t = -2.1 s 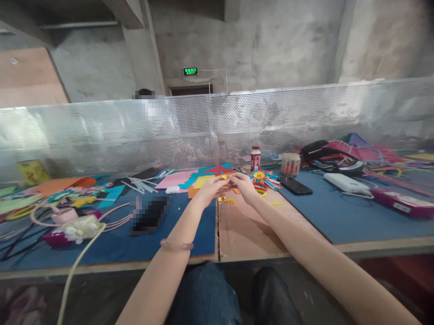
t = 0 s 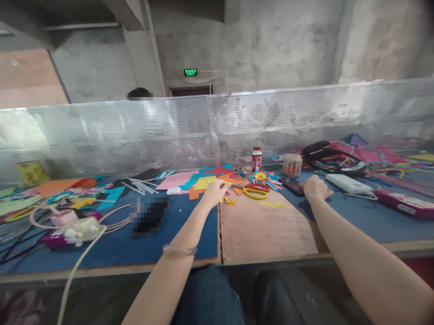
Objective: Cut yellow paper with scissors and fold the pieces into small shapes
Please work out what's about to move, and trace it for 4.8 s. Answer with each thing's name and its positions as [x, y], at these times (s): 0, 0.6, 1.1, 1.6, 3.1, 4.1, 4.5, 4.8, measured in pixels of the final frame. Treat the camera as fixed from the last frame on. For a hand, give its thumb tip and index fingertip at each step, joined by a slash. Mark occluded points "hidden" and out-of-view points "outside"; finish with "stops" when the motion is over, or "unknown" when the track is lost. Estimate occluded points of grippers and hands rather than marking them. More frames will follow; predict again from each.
black smartphone: [294, 186] [294, 186] [294, 186] [295, 192] [300, 193] stops
left hand: [230, 185]/[230, 192] [230, 184]/[232, 190] [229, 183]/[232, 188] [229, 184]/[231, 189] [227, 181]/[230, 184] [226, 179]/[230, 182] [226, 178]/[230, 184] [224, 177]/[225, 184]
right hand: [315, 180]/[305, 185] [317, 177]/[312, 178] [247, 182]/[245, 174] [284, 186]/[306, 180] [230, 181]/[227, 179] [230, 182]/[225, 180] [233, 182]/[226, 177] [229, 184]/[224, 184]

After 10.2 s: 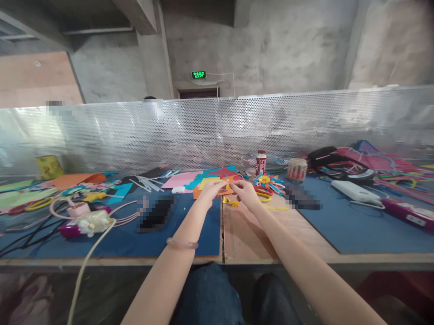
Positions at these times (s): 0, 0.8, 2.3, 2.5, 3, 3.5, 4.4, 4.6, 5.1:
left hand: [230, 181]/[229, 183] [230, 187]/[230, 189] [231, 185]/[231, 188] [229, 183]/[230, 186] [230, 182]/[230, 183] [231, 186]/[233, 188] [235, 187]/[237, 188] stops
right hand: [231, 184]/[231, 188] [244, 175]/[243, 175] unknown

